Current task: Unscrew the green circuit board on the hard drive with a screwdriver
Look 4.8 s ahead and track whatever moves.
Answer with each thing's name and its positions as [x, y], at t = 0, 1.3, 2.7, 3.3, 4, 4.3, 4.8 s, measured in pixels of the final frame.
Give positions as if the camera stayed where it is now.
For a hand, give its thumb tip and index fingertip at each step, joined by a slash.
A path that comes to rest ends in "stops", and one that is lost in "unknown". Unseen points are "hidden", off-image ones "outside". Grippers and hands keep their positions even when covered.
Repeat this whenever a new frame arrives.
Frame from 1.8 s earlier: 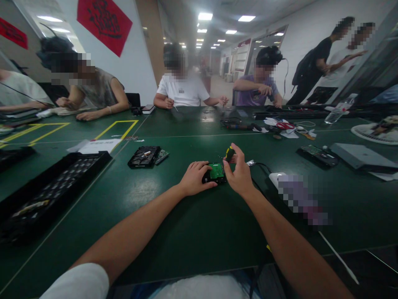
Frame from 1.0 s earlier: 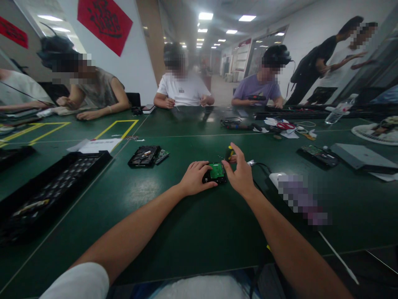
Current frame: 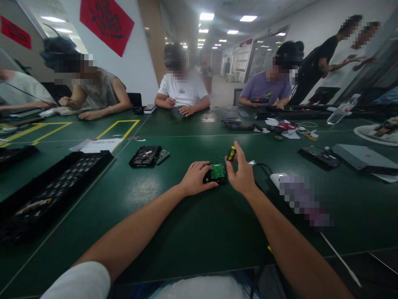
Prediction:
right hand: [227, 161]/[235, 141] [235, 158]/[233, 145] [229, 159]/[233, 148] [231, 144]/[227, 151] [235, 140]/[228, 152] [223, 140]/[220, 151] [228, 139]/[224, 148]

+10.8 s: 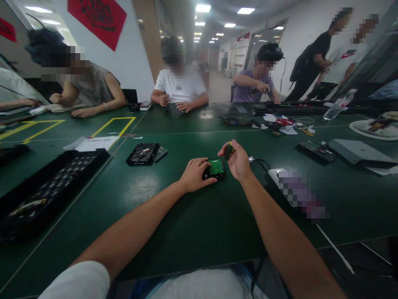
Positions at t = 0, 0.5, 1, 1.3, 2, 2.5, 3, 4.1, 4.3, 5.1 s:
right hand: [234, 138]/[227, 147] [238, 137]/[230, 146] [234, 140]/[228, 148] [229, 141]/[230, 145] [229, 140]/[231, 145] [238, 137]/[229, 147] [233, 139]/[230, 146] [230, 139]/[226, 147] [226, 142]/[227, 147] [231, 140]/[228, 148]

